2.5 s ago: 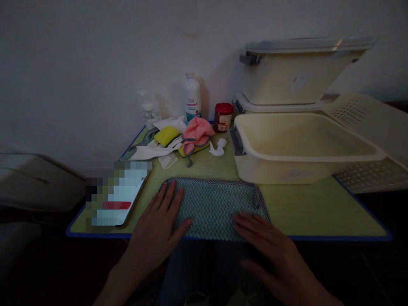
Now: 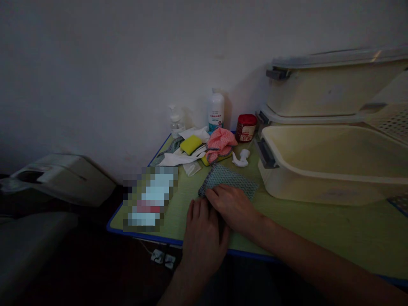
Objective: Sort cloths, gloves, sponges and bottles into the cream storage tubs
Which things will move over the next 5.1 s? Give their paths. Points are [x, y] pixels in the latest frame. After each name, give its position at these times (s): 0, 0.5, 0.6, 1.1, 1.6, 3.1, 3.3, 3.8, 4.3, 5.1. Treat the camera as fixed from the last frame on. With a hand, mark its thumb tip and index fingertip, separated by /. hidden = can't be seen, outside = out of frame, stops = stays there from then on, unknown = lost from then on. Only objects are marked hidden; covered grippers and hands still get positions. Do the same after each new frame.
teal patterned cleaning cloth: [226, 187] [226, 184] [226, 184] [224, 186] [223, 189] [228, 190] [228, 190] [228, 190] [230, 190] [234, 191]
left hand: [223, 220]/[220, 202] [221, 224]/[219, 210] [220, 223]/[218, 210] [215, 224]/[218, 209] [218, 225]/[218, 213] [220, 225]/[226, 209] [221, 225]/[227, 208] [224, 230]/[233, 210] [222, 220]/[229, 207] [235, 193]/[236, 176]
right hand: [214, 198]/[210, 199] [210, 198]/[207, 201] [210, 199]/[208, 202] [218, 207]/[209, 211] [231, 217]/[222, 214] [238, 216]/[236, 221] [238, 216]/[238, 222] [240, 219]/[242, 226] [241, 223]/[245, 228] [240, 234]/[247, 234]

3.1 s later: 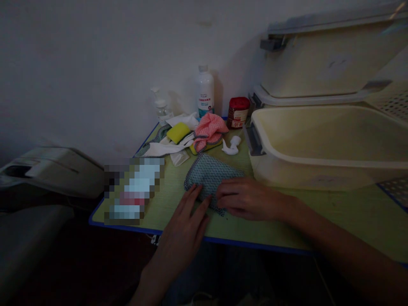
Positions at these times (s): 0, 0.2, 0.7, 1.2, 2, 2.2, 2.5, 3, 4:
left hand: [205, 215]/[212, 198] [206, 214]/[212, 197] [209, 219]/[219, 199] [205, 210]/[213, 197] [222, 181]/[225, 164] [223, 182]/[225, 164] [223, 182]/[225, 163] [217, 182]/[220, 162] [230, 198]/[230, 173]
right hand: [222, 205]/[221, 210] [223, 205]/[223, 211] [225, 208]/[227, 214] [226, 212]/[230, 217] [224, 223]/[232, 222] [223, 221]/[230, 222] [220, 208]/[225, 210] [216, 199]/[215, 193] [227, 182]/[223, 172]

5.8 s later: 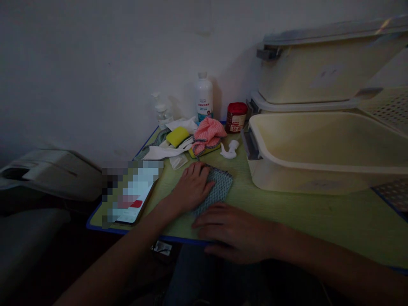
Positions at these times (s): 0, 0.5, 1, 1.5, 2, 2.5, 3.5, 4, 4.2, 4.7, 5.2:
teal patterned cleaning cloth: [212, 189] [205, 197] [203, 189] stops
left hand: [211, 180]/[209, 172] [213, 186]/[214, 177] [213, 168]/[216, 165] [204, 169]/[214, 170] [202, 170]/[209, 172] [201, 170]/[207, 170] [210, 164]/[212, 154] [212, 166]/[213, 161] [208, 162]/[216, 154] [207, 160]/[213, 155] [206, 157]/[213, 155]
right hand: [204, 249]/[197, 241] [223, 189]/[220, 172] [223, 187]/[221, 174] [223, 192]/[218, 178] [219, 196]/[214, 170] [216, 192]/[218, 193] [218, 202]/[214, 200] [221, 215]/[217, 212] [214, 208]/[213, 208] [215, 193]/[214, 198] [215, 196]/[216, 199]

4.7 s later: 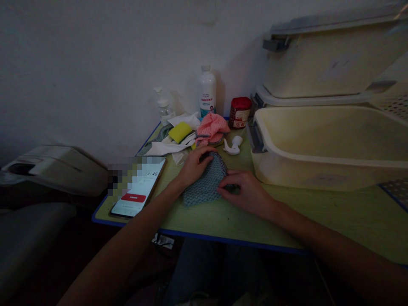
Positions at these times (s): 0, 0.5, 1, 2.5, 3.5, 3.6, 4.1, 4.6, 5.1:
teal patterned cleaning cloth: [205, 182] [206, 182] [206, 186] [211, 184] [210, 184] [211, 185] [210, 186] [215, 191] [217, 188]
left hand: [210, 156]/[217, 151] [210, 153]/[216, 151] [217, 160]/[220, 160] [220, 193]/[218, 168] [208, 195]/[197, 171] [208, 189]/[200, 176] [196, 173]/[196, 183] [206, 192]/[201, 202] [212, 218]/[212, 192]
right hand: [219, 189]/[218, 194] [219, 192]/[220, 195] [224, 180]/[221, 180] [227, 185]/[217, 169] [227, 180]/[212, 170] [227, 177]/[214, 170] [215, 192]/[221, 187] [235, 235]/[218, 207] [241, 205]/[223, 200]

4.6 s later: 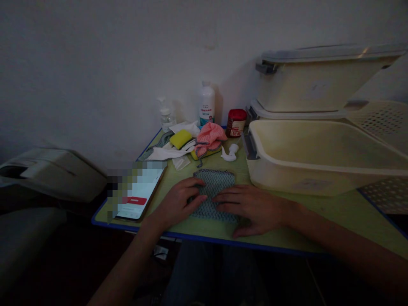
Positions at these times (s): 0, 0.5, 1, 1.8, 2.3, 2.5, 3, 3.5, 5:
left hand: [205, 194]/[199, 204] [210, 221]/[211, 195] [197, 205]/[209, 192] [200, 187]/[200, 186] [202, 185]/[202, 185] [202, 185]/[201, 187] [199, 185]/[200, 182] [203, 187]/[209, 189] [204, 188]/[197, 190]
right hand: [231, 236]/[216, 210] [237, 207]/[220, 203] [238, 194]/[225, 189] [229, 186]/[223, 179] [228, 185]/[224, 185] [226, 185]/[223, 188] [227, 186]/[225, 188] [230, 187]/[222, 190] [227, 183]/[228, 184]

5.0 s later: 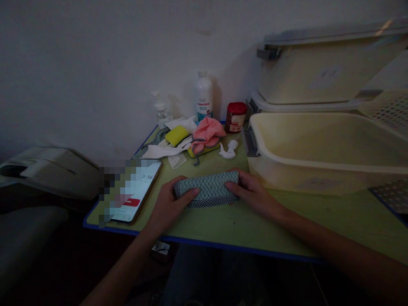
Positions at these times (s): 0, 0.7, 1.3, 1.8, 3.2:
teal patterned cleaning cloth: [207, 190] [213, 191] [213, 189] [212, 189] [223, 185]
left hand: [199, 188]/[191, 190] [189, 175]/[191, 187] [198, 179]/[192, 189] [208, 193]/[194, 189] [217, 213]/[225, 189]
right hand: [224, 182]/[225, 184] [221, 191]/[226, 180] [223, 191]/[226, 180] [224, 185]/[228, 182] [226, 190]/[221, 175]

